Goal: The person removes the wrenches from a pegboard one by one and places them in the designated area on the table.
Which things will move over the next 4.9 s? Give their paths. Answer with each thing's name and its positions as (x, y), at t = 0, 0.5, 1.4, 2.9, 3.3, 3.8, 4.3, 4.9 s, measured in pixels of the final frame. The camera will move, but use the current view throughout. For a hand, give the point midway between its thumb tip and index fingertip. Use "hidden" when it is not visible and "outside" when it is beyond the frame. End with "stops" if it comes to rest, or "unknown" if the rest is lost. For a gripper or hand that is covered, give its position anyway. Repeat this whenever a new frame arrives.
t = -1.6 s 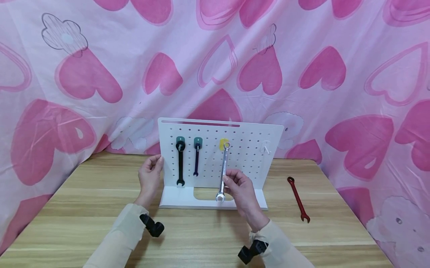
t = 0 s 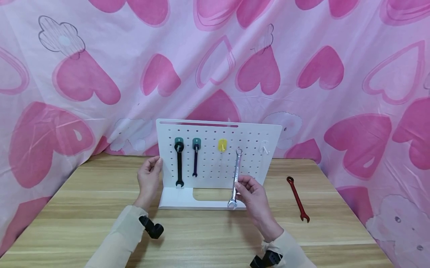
silver wrench: (236, 178) (243, 180) (264, 185) (293, 189) (300, 190) (304, 193) (306, 194) (308, 197)
right hand: (236, 184) (244, 186) (265, 189) (295, 191) (303, 192) (307, 194) (308, 197) (312, 200)

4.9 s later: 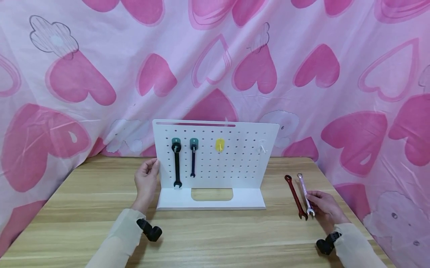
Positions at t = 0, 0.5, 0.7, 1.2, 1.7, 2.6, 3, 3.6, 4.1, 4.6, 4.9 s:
right hand: (310, 198) (310, 198) (309, 198) (308, 199) (308, 199) (309, 200) (308, 200) (308, 200) (311, 195) (289, 178) (270, 175)

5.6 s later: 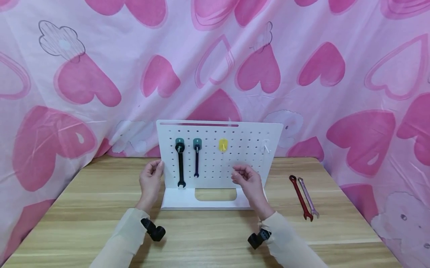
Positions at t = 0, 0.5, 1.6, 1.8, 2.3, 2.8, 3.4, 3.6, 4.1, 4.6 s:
right hand: (234, 171) (220, 170) (202, 166) (202, 165) (199, 165) (197, 166) (194, 168) (194, 169) (194, 171) (194, 173)

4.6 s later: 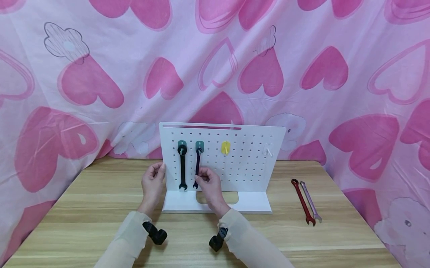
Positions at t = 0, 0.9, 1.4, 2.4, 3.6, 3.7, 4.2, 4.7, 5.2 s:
purple wrench: (198, 168) (199, 171) (199, 172) (198, 177) stops
right hand: (195, 175) (197, 177) (198, 179) (198, 183) stops

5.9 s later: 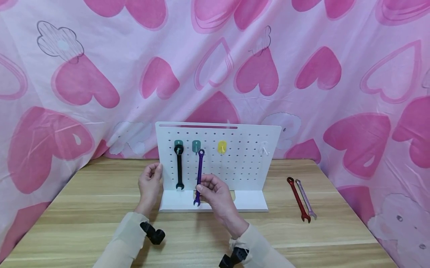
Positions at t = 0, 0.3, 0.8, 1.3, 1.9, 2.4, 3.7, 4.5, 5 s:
purple wrench: (199, 177) (203, 179) (209, 180) (213, 182) (219, 185) (229, 188) (254, 195) (269, 195) (277, 193)
right hand: (197, 185) (201, 186) (208, 188) (212, 190) (219, 193) (228, 196) (255, 203) (269, 200) (279, 197)

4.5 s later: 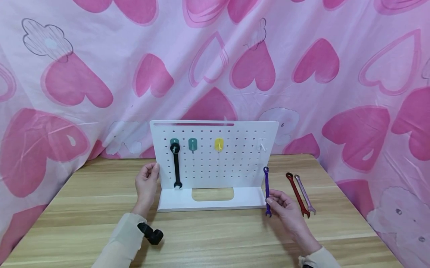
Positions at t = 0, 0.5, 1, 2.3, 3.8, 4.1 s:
purple wrench: (267, 192) (276, 189) (283, 187) (300, 183) (313, 192) (313, 193)
right hand: (268, 197) (277, 194) (284, 191) (302, 187) (317, 195) (318, 195)

